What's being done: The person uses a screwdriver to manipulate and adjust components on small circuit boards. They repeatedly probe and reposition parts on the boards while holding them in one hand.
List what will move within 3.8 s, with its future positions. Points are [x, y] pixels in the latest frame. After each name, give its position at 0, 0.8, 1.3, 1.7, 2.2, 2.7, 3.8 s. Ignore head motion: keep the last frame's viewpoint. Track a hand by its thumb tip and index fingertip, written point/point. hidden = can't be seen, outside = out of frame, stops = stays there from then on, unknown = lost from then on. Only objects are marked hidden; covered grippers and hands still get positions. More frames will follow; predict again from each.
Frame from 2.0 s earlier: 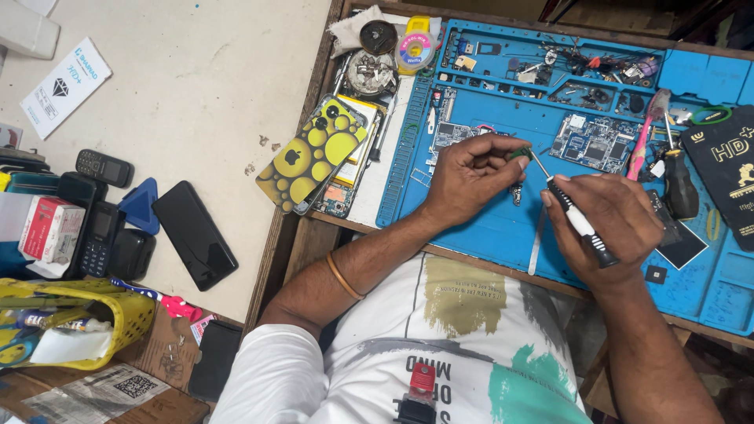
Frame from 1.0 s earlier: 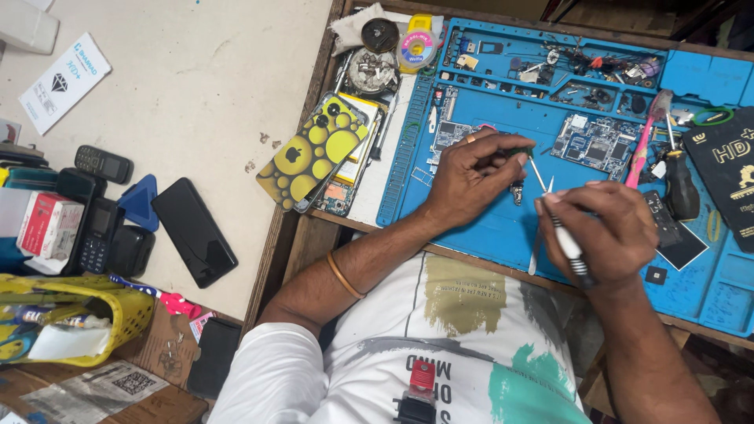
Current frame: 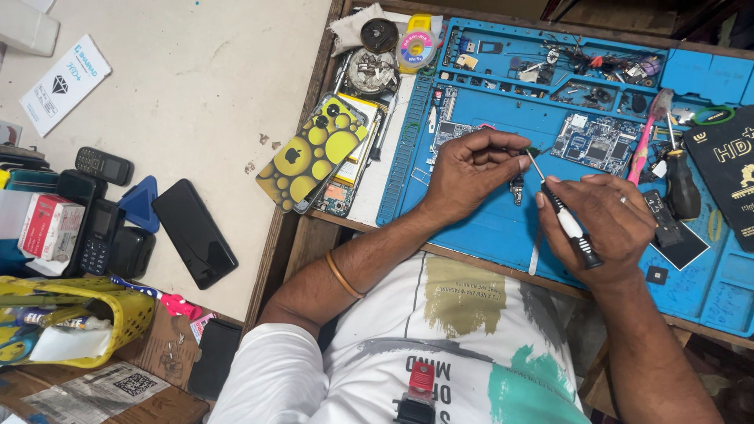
black and white precision screwdriver: [568, 221] [589, 225] [578, 228] [564, 237] [582, 231] [596, 210] [587, 206]
small green circuit board: [525, 152] [523, 142] [524, 146] [533, 169] [528, 140] [549, 169] [549, 171]
left hand: [522, 165]/[525, 144] [513, 154]/[519, 129] [513, 154]/[524, 136] [522, 165]/[534, 165] [512, 149]/[529, 129] [528, 179]/[538, 161] [530, 187]/[541, 171]
right hand: [545, 193]/[554, 185] [567, 192]/[565, 185] [550, 206]/[549, 197] [537, 213]/[535, 202] [555, 201]/[555, 194] [559, 181]/[571, 174] [547, 190]/[568, 164]

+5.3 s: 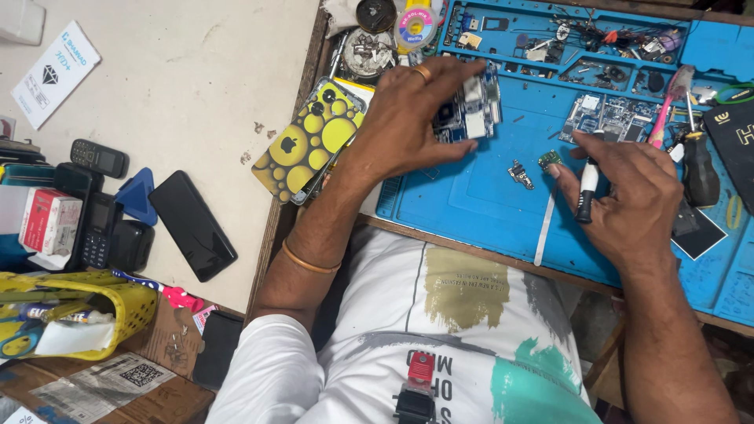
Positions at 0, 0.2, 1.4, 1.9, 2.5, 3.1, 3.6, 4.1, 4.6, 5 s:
black and white precision screwdriver: [589, 177] [592, 175] [553, 190] [530, 195] [530, 194] [531, 194] [529, 196] [527, 196] [527, 198] [572, 188]
small dark circuit board: [520, 175] [520, 175] [520, 175] [520, 175] [520, 175] [520, 175] [520, 175] [520, 175] [511, 182] [544, 163]
large blue motherboard: [469, 106] [438, 59] [460, 122] [467, 115] [451, 107] [452, 109] [465, 108] [460, 106] [460, 102] [475, 101]
left hand: [469, 149]/[477, 61] [455, 105]/[427, 18] [424, 162]/[432, 123] [449, 159]/[443, 137] [466, 151]/[449, 136] [426, 128]/[418, 85] [450, 134]/[435, 85] [419, 130]/[426, 78] [406, 92]/[401, 74] [470, 155]/[476, 123]
right hand: [555, 169]/[577, 137] [556, 165]/[579, 140] [522, 185]/[539, 163] [534, 188]/[518, 163] [537, 192]/[520, 165] [536, 192]/[521, 165] [534, 192]/[519, 166] [535, 191]/[518, 165] [533, 193]/[518, 167] [552, 175]/[569, 153]

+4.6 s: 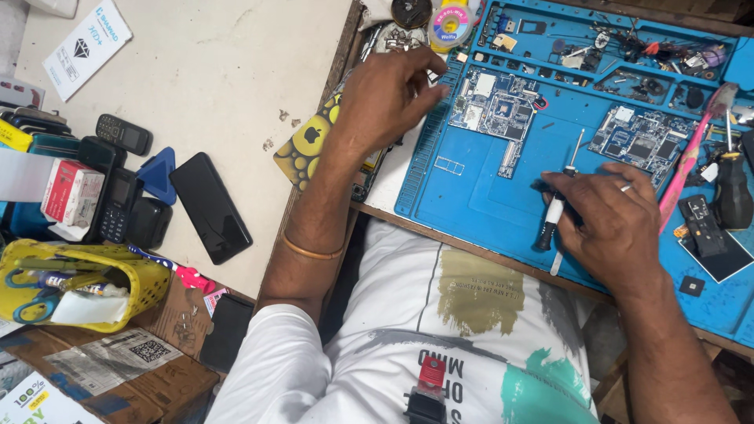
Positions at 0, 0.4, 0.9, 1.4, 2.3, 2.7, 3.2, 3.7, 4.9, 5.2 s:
black and white precision screwdriver: [555, 208] [604, 203] [637, 195] [649, 193] [728, 194] [694, 217] [680, 217] [655, 223] [679, 230] [676, 228]
small dark circuit board: [547, 192] [582, 174] [599, 170] [601, 170] [604, 158] [594, 147] [593, 147] [592, 150] [580, 141] [580, 144]
left hand: [440, 93]/[436, 75] [499, 161]/[508, 129] [498, 139]/[503, 128] [583, 175]/[596, 160] [588, 190]/[608, 135] [583, 178]/[595, 125] [584, 178]/[595, 127] [583, 180]/[599, 127] [555, 120]/[599, 139] [560, 125]/[602, 144]
right hand: [561, 204]/[548, 177] [584, 187]/[604, 166] [600, 186]/[628, 160] [605, 188]/[632, 156] [697, 179]/[674, 159] [662, 188]/[657, 174] [641, 187]/[642, 176] [612, 190]/[635, 183] [628, 194]/[652, 182] [626, 189]/[650, 182]

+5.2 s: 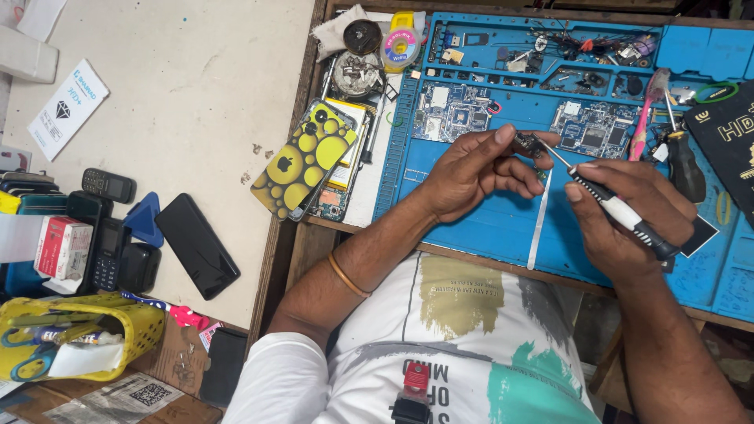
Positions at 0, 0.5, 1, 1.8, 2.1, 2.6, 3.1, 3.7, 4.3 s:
black and white precision screwdriver: [619, 211] [614, 221] [653, 173] [658, 163] [681, 175] [634, 189] [592, 202] [579, 211] [590, 213]
small dark circuit board: [525, 143] [538, 156] [535, 159] [525, 161] [532, 133] [527, 131] [528, 137] [528, 141] [523, 133]
left hand: [502, 128]/[547, 140] [526, 181]/[543, 144] [525, 187]/[540, 139] [510, 162]/[527, 142] [522, 152]/[531, 118] [519, 156]/[519, 113] [525, 161]/[527, 118] [527, 162]/[529, 126] [519, 155]/[519, 115]
right hand: [569, 180]/[589, 171] [564, 185]/[588, 177] [616, 161]/[608, 164] [640, 156]/[615, 177] [637, 153]/[641, 152] [584, 168]/[600, 154] [554, 177]/[569, 166] [541, 184]/[562, 174] [554, 180]/[574, 169]

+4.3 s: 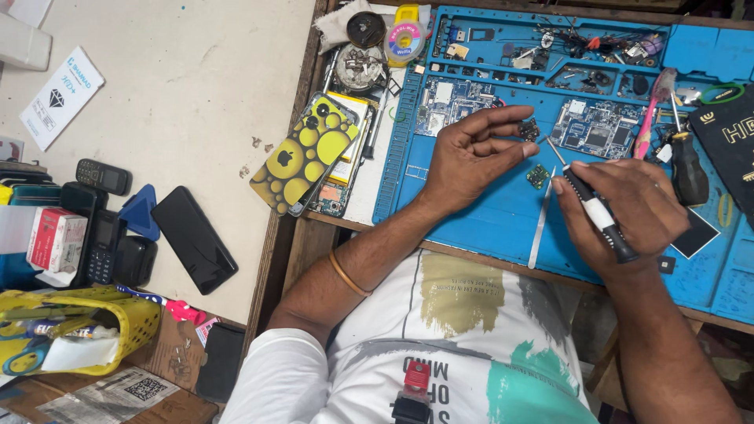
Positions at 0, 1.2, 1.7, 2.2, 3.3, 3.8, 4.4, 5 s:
black and white precision screwdriver: [596, 212] [585, 216] [609, 210] [544, 194] [591, 205] [600, 198] [607, 191] [612, 192]
small green circuit board: [537, 175] [537, 175] [537, 175] [537, 175] [556, 179] [561, 180] [551, 166] [549, 174]
small dark circuit board: [529, 130] [533, 147] [525, 127] [518, 126] hidden hidden hidden hidden
left hand: [524, 152]/[525, 111] [530, 164]/[537, 136] [522, 152]/[522, 104] [510, 151]/[522, 98] [534, 180]/[553, 164] [531, 196]/[547, 167] [525, 161]/[538, 146] [535, 196]/[556, 157]
right hand: [560, 178]/[581, 167] [549, 182]/[571, 178] [577, 168]/[579, 160] [529, 187]/[544, 163] [543, 193]/[600, 156] [557, 182]/[606, 145] [564, 178]/[586, 156] [567, 180]/[581, 158]

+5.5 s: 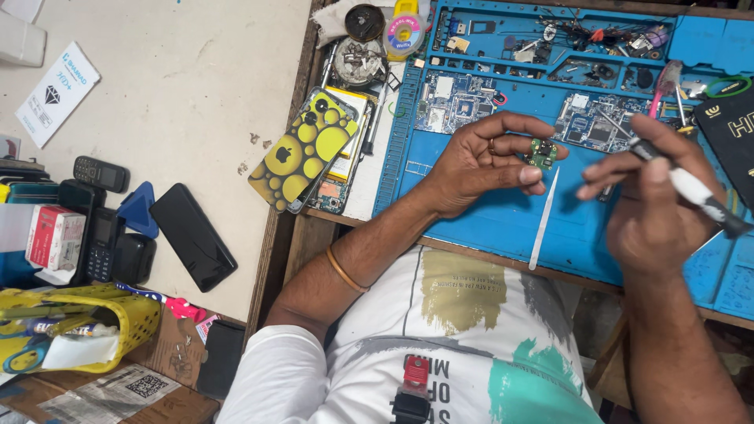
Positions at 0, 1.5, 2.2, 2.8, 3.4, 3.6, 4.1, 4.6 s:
black and white precision screwdriver: [687, 185] [672, 217] [680, 213] [655, 221] [639, 224] [632, 230] [631, 234] [631, 236]
small green circuit board: [542, 153] [556, 184] [548, 158] [549, 162] [548, 158] [541, 144] [544, 164] [546, 164]
left hand: [529, 173]/[546, 134] [540, 198]/[562, 171] [532, 174]/[555, 141] [533, 179]/[556, 146] [533, 175]/[551, 147] [526, 153]/[549, 128] [530, 168]/[556, 153] [531, 175]/[557, 148]
right hand: [652, 170]/[634, 137] [597, 194]/[613, 182] [603, 178]/[623, 166] [583, 179]/[605, 170] [573, 178]/[595, 171] [570, 186]/[590, 176] [566, 188]/[586, 179] [563, 194]/[583, 183]

